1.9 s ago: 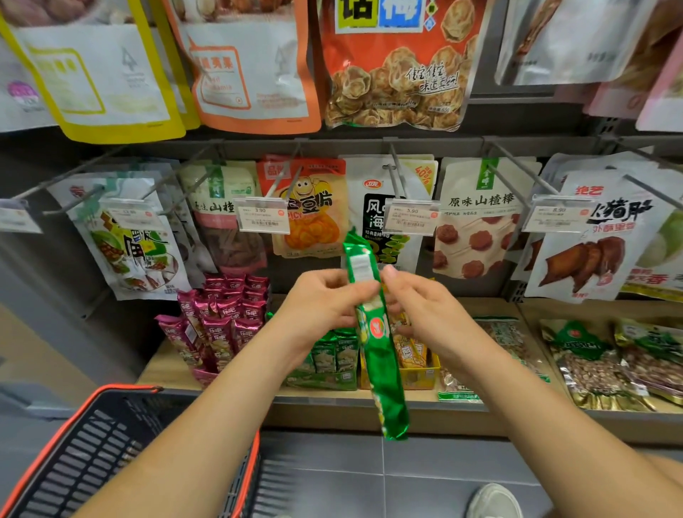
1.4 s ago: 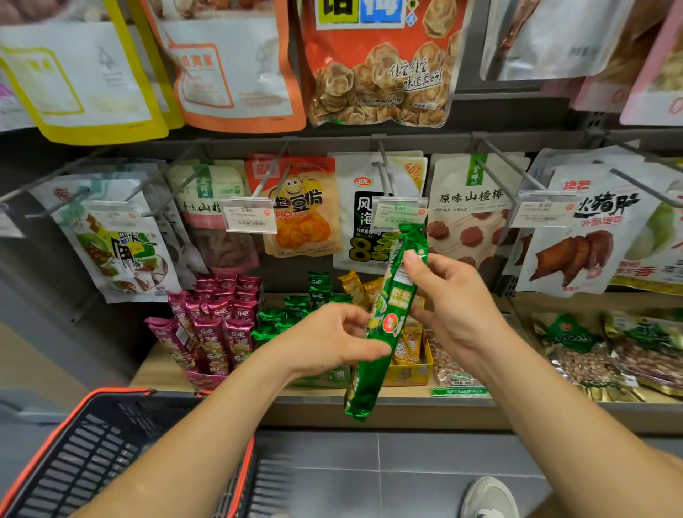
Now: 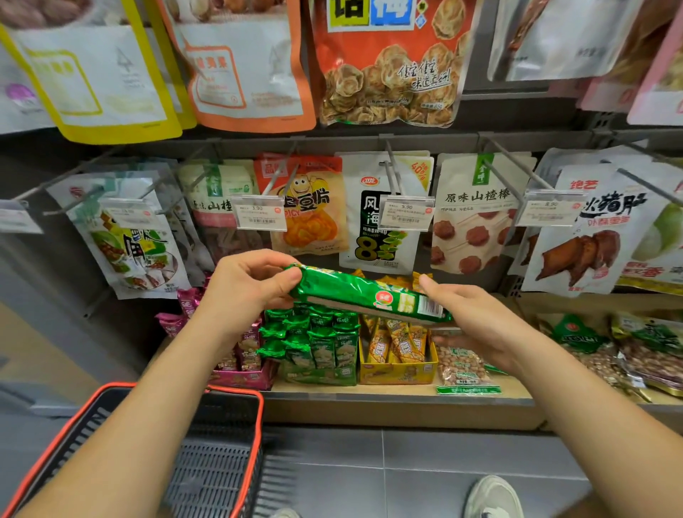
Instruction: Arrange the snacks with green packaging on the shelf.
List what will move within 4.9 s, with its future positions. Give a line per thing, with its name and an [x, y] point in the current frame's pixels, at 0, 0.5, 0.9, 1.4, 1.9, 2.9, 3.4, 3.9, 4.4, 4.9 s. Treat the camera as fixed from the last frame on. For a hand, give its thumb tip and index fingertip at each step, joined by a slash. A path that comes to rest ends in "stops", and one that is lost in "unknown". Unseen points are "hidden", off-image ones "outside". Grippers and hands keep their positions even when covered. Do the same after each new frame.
long green snack packet: [370, 296] [374, 298] [368, 305] [371, 305] [363, 296] [384, 260] [360, 263] [356, 279] [348, 289] [346, 293]
left hand: [297, 275]/[304, 270] [301, 260]/[310, 280] [301, 300]/[302, 280] [305, 309]/[299, 303] [286, 304]/[279, 306] [306, 285]/[305, 272] [331, 297]/[333, 276] [327, 291]/[329, 289] [321, 283]/[321, 272] [322, 259]/[326, 252]
right hand: [413, 281]/[406, 302] [413, 307]/[419, 292] [408, 313]/[403, 296] [409, 302]/[402, 280] [406, 274]/[411, 274] [409, 269]/[403, 250] [375, 264]/[369, 245] [353, 273]/[352, 258] [335, 286]/[342, 272] [343, 290]/[343, 276]

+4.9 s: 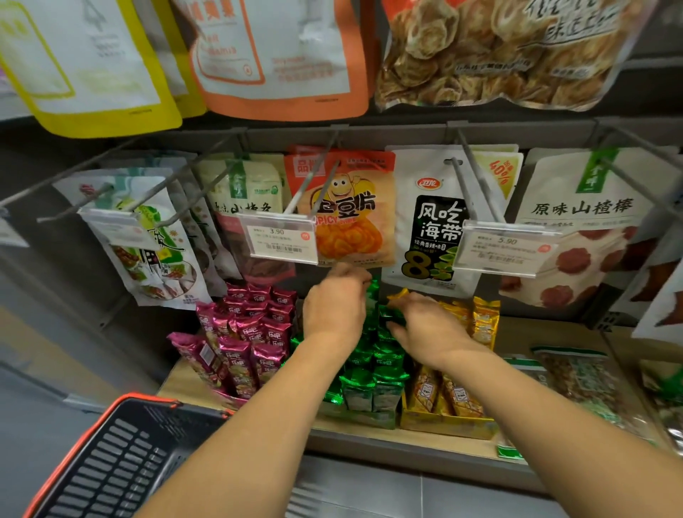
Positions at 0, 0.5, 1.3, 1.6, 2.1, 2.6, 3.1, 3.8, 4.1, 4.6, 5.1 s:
long green snack packet: [370, 299] [354, 307] [455, 487] [399, 390] [428, 421] [402, 443] [387, 447] [418, 378] [430, 402] [404, 397] [388, 391]
left hand: [362, 283]/[368, 272] [338, 285]/[335, 270] [336, 352]/[318, 365] [374, 370]/[377, 363] [342, 318]/[341, 332] [384, 338]/[375, 327] [415, 397]/[396, 325] [401, 447]/[404, 394] [387, 457]/[379, 407] [383, 424]/[369, 375] [342, 356]/[335, 329]
right hand: [386, 320]/[387, 299] [338, 341]/[340, 315] [374, 407]/[351, 390] [378, 421]/[380, 361] [380, 441]/[378, 364] [376, 390]/[370, 355] [381, 371]/[374, 333] [483, 327]/[454, 321] [503, 452]/[462, 362] [423, 432]/[423, 376] [392, 432]/[382, 389]

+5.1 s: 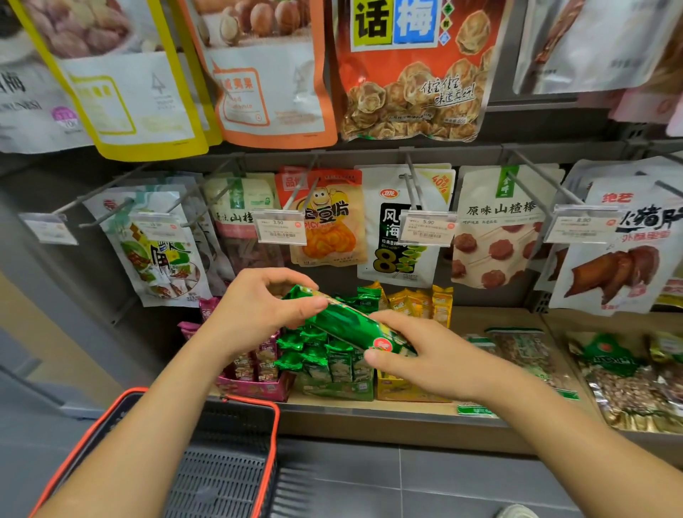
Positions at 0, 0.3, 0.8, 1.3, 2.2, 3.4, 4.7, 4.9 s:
long green snack packet: [357, 327] [377, 369] [373, 337] [369, 334] [337, 308] [338, 304] [403, 287] [382, 274]
left hand: [326, 299]/[320, 289] [330, 260]/[331, 307] [341, 304]/[340, 299] [336, 298]/[332, 300] [274, 275]/[283, 273] [275, 317]/[284, 289] [325, 305]/[333, 283] [341, 311]/[346, 294]
right hand: [361, 353]/[355, 332] [346, 329]/[344, 346] [353, 354]/[378, 326] [348, 371]/[357, 305] [380, 325]/[378, 318] [405, 292]/[398, 293] [417, 301]/[421, 270] [400, 288]/[397, 262]

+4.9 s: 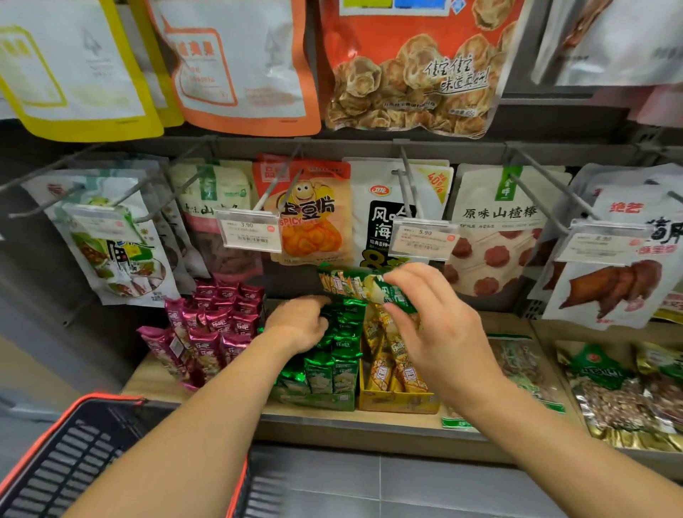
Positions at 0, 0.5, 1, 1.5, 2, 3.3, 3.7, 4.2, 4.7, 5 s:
long green snack packet: [368, 287] [334, 291] [333, 318] hidden hidden hidden hidden hidden hidden hidden
long green snack packet: hidden hidden hidden [293, 293] [328, 390] [328, 344] [339, 423] [367, 380] [380, 354] [387, 341]
left hand: [323, 317]/[329, 298] [323, 325]/[324, 315] [320, 307]/[323, 306] [254, 252]/[259, 250] [241, 275]/[248, 267] [315, 301]/[306, 295] [373, 389]/[370, 352] [383, 408]/[375, 381] [341, 409]/[351, 381] [336, 370]/[324, 369]
right hand: [388, 305]/[386, 275] [344, 283]/[321, 258] [331, 301]/[324, 306] [316, 267]/[300, 282] [304, 407]/[295, 374] [334, 374]/[322, 335] [348, 344]/[338, 323] [384, 332]/[398, 312] [419, 314]/[431, 301] [450, 296]/[453, 293]

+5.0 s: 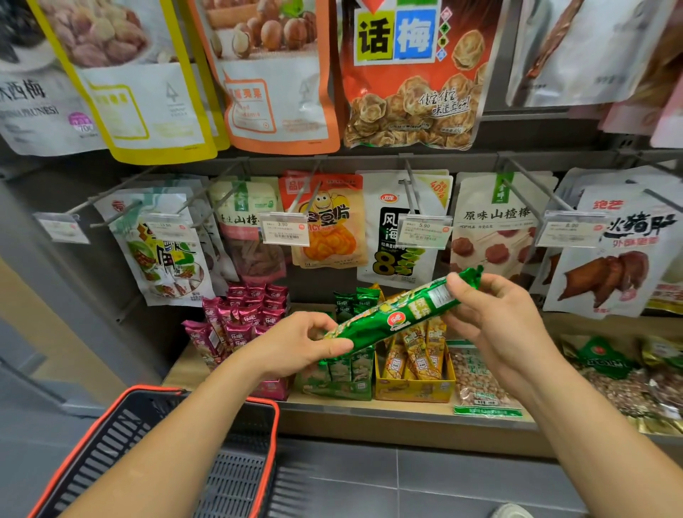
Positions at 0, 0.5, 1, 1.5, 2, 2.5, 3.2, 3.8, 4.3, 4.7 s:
long green snack packet: [397, 317] [377, 315] [364, 319] [358, 319] [373, 305] [338, 293] [345, 299] hidden hidden hidden
long green snack packet: hidden hidden hidden hidden hidden hidden hidden [319, 301] [326, 310] [338, 322]
left hand: [355, 343]/[345, 345] [308, 293]/[316, 288] [289, 299]/[299, 282] [287, 290]/[305, 288] [320, 309]/[317, 334] [324, 339]/[342, 329] [335, 329]/[335, 326] [304, 283]/[308, 283] [252, 260]/[251, 255] [282, 274]/[288, 282]
right hand: [448, 277]/[451, 276] [428, 302]/[422, 312] [401, 337]/[396, 311] [392, 342]/[382, 308] [407, 300]/[398, 261] [356, 289]/[343, 256] [350, 311]/[346, 308] [329, 263]/[316, 280] [343, 333]/[337, 332] [348, 350]/[350, 321]

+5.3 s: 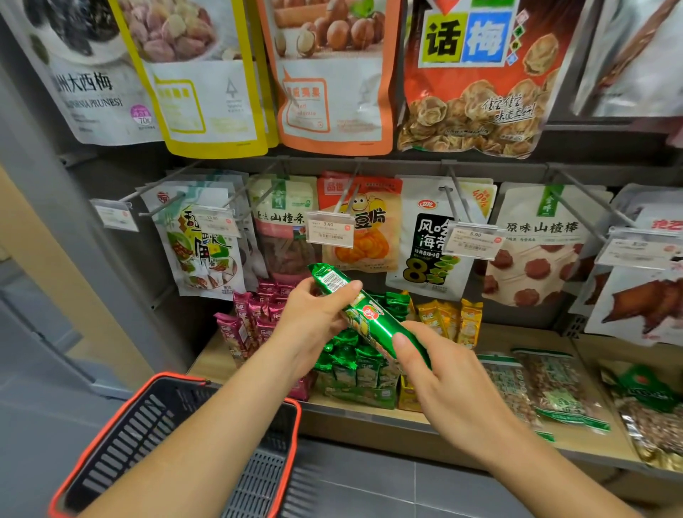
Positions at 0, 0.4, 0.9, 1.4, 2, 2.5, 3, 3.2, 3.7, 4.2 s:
long green snack packet: [371, 318] [385, 340] [408, 357] [447, 325] [414, 318] [402, 307] [403, 313] [402, 314] [416, 308] [389, 299]
left hand: [359, 285]/[345, 283] [399, 323]/[396, 323] [416, 374]/[421, 357] [383, 349]/[380, 339] [340, 282]/[342, 282] [319, 293]/[329, 277] [327, 282]/[338, 299] [334, 294]/[342, 306] [345, 331]/[351, 302] [372, 364]/[372, 336]
right hand: [396, 340]/[381, 329] [401, 332]/[380, 340] [440, 305]/[448, 297] [502, 284]/[499, 288] [482, 308]/[478, 312] [477, 326]/[469, 290] [466, 323]/[462, 308] [469, 301]/[459, 288] [450, 306]/[460, 274] [405, 294]/[390, 259]

